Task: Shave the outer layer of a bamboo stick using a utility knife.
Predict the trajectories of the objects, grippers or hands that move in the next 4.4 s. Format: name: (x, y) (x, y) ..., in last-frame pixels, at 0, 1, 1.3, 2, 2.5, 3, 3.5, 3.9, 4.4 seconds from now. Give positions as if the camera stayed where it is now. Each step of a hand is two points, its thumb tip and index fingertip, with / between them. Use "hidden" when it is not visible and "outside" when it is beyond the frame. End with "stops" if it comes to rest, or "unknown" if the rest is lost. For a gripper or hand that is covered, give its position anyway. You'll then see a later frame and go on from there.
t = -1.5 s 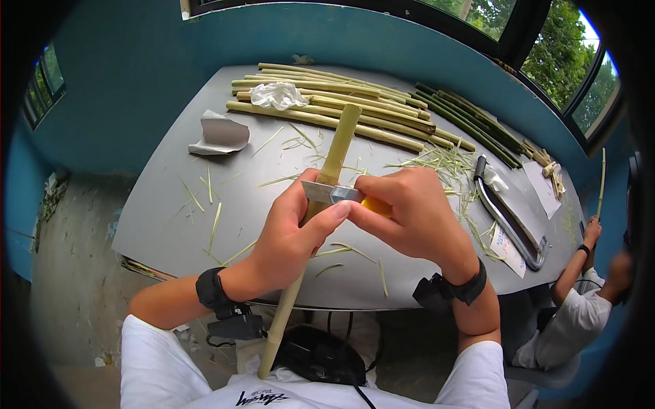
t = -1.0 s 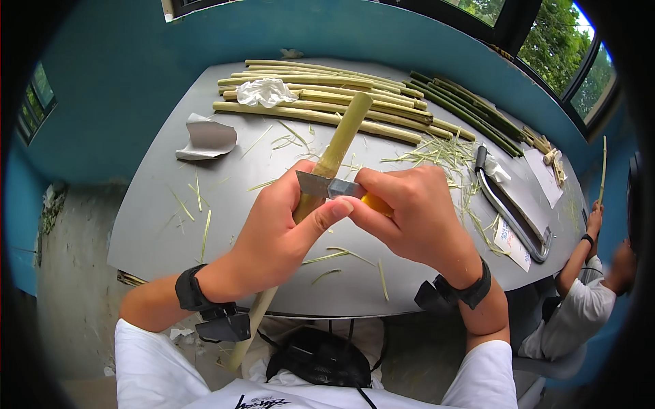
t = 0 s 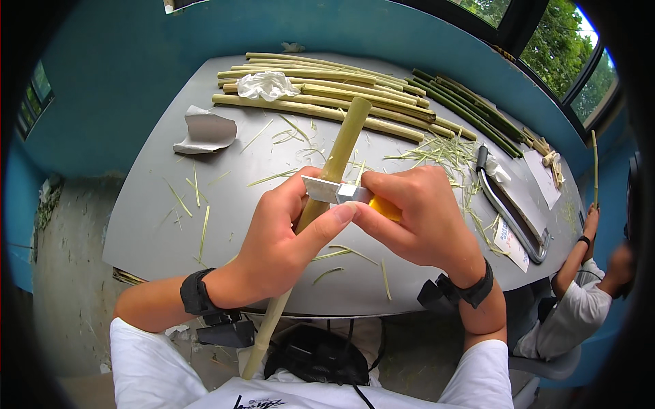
pale green bamboo stick: (310, 215) (307, 214) (306, 206) (304, 201) (310, 218) (311, 214) (311, 218) (319, 208) (309, 225)
yellow-handled utility knife: (367, 198) (366, 193) (372, 173) (422, 133) (365, 201) (371, 194) (367, 198) (382, 194) (370, 205)
left hand: (348, 206)/(342, 191) (351, 208)/(340, 205) (350, 194)/(329, 206) (334, 197)/(320, 206) (352, 216)/(347, 197) (354, 218)/(343, 206) (348, 215)/(339, 201) (334, 215)/(339, 191) (345, 217)/(349, 194)
right hand: (351, 210)/(380, 210) (343, 209)/(377, 206) (348, 190)/(382, 193) (411, 133)/(422, 165) (352, 215)/(377, 212) (349, 208)/(381, 209) (349, 212)/(376, 214) (364, 206)/(389, 208) (351, 219)/(377, 216)

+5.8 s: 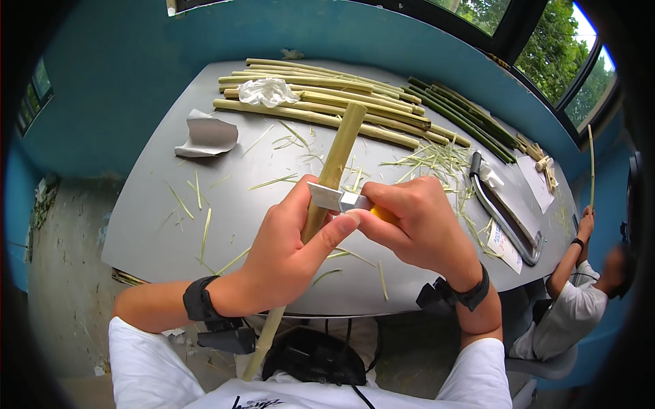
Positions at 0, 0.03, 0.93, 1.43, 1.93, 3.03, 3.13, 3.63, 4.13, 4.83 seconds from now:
pale green bamboo stick: (313, 225) (314, 224) (308, 201) (326, 204) (318, 212) (319, 225) (323, 231) (316, 223) (317, 208) (318, 212)
yellow-handled utility knife: (368, 207) (369, 206) (364, 180) (414, 118) (369, 199) (379, 175) (407, 140) (369, 210) (371, 191) (456, 110)
left hand: (354, 217)/(338, 210) (354, 216)/(338, 210) (337, 190)/(330, 210) (333, 208)/(335, 226) (336, 208)/(338, 205) (353, 217)/(338, 227) (353, 225)/(339, 232) (338, 218)/(339, 219) (337, 208)/(335, 216) (342, 218)/(344, 227)
right hand: (351, 218)/(379, 218) (351, 218)/(379, 218) (348, 187)/(378, 199) (401, 123)/(418, 148) (350, 210)/(376, 211) (365, 184)/(390, 193) (390, 150)/(410, 168) (353, 222)/(380, 221) (357, 202)/(381, 203) (449, 106)/(447, 136)

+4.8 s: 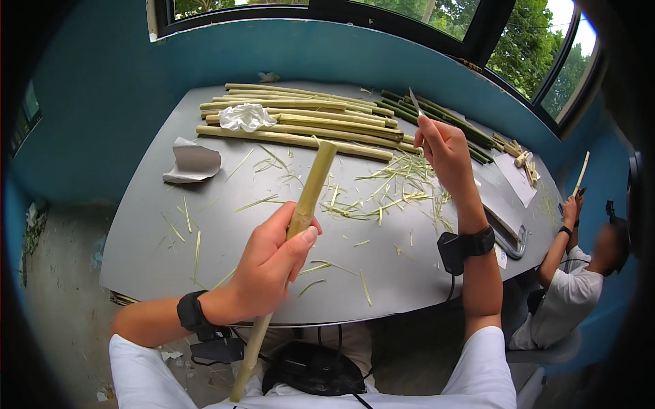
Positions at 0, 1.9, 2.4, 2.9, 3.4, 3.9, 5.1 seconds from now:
pale green bamboo stick: (298, 227) (300, 236) stops
yellow-handled utility knife: (424, 121) (395, 141) (345, 226) (349, 221) (350, 227) (349, 219) (370, 169)
left hand: (319, 231)/(323, 238) (311, 227)/(321, 232) (329, 243)/(330, 223) (333, 237)/(320, 234) (339, 238)/(327, 226) (336, 235)/(315, 233) (333, 244)/(312, 244)
right hand: (416, 117)/(418, 146) (389, 143)/(393, 169) (332, 241)/(357, 233) (334, 232)/(359, 227) (336, 242)/(354, 235) (334, 225)/(362, 221) (361, 170)/(379, 179)

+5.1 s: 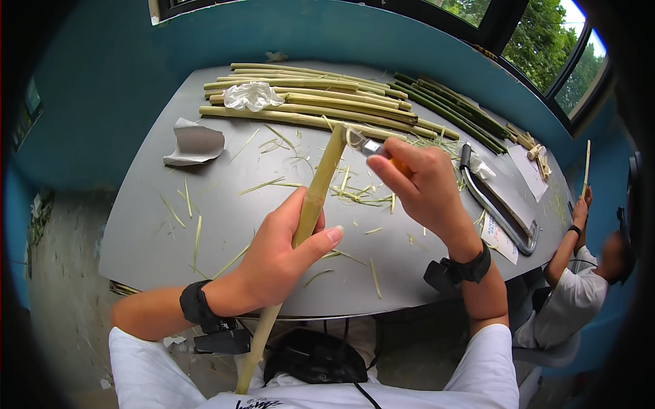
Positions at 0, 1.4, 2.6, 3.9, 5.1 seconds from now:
pale green bamboo stick: (304, 230) (315, 221) (309, 219) (317, 246) (299, 216)
yellow-handled utility knife: (384, 153) (376, 192) (385, 170) (409, 129) (353, 198)
left hand: (342, 235)/(318, 234) (323, 224)/(325, 237) (320, 217)/(319, 234) (340, 246)/(325, 245) (330, 207)/(321, 204)
right hand: (374, 154)/(393, 165) (362, 202)/(378, 201) (370, 174)/(386, 182) (399, 132)/(409, 154) (336, 213)/(360, 205)

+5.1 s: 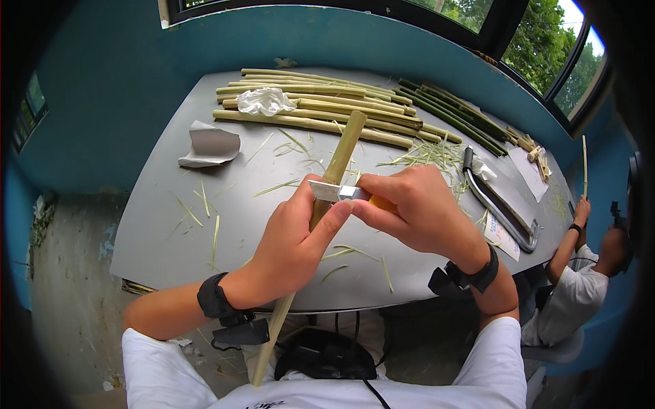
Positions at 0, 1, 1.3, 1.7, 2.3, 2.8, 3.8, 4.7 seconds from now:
pale green bamboo stick: (318, 214) (320, 213) (320, 221) (323, 224) (306, 264) (304, 287) (312, 274) (317, 280)
yellow-handled utility knife: (367, 197) (367, 189) (367, 203) (371, 209) (355, 241) (379, 225) (362, 256) (356, 264)
left hand: (348, 205)/(337, 204) (353, 206)/(338, 218) (355, 210)/(339, 214) (358, 217)/(339, 213) (343, 253)/(320, 263) (322, 283)/(323, 291) (346, 268)/(336, 251) (352, 278)/(332, 245)
right hand: (352, 211)/(373, 204) (349, 202)/(377, 202) (351, 217)/(373, 213) (354, 219)/(377, 214) (340, 254)/(363, 248) (356, 244)/(385, 237) (348, 267)/(368, 261) (358, 269)/(369, 269)

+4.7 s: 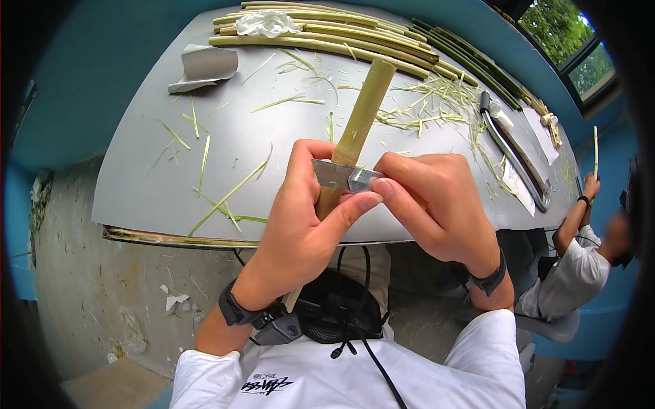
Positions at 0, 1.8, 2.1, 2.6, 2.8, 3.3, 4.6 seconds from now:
pale green bamboo stick: (327, 200) (321, 218) (321, 219) (320, 221) (319, 223) (320, 212) (315, 217)
yellow-handled utility knife: (376, 182) (373, 198) (375, 199) (372, 200) (370, 200) (368, 188) (363, 196)
left hand: (373, 197)/(346, 157) (367, 208)/(344, 199) (370, 209)/(335, 180) (370, 210)/(338, 183) (370, 210)/(342, 190) (366, 196)/(340, 195) (362, 204)/(333, 201)
right hand: (379, 187)/(391, 190) (376, 203)/(372, 199) (382, 202)/(374, 197) (378, 202)/(371, 196) (376, 202)/(365, 191) (369, 193)/(358, 174) (367, 199)/(352, 180)

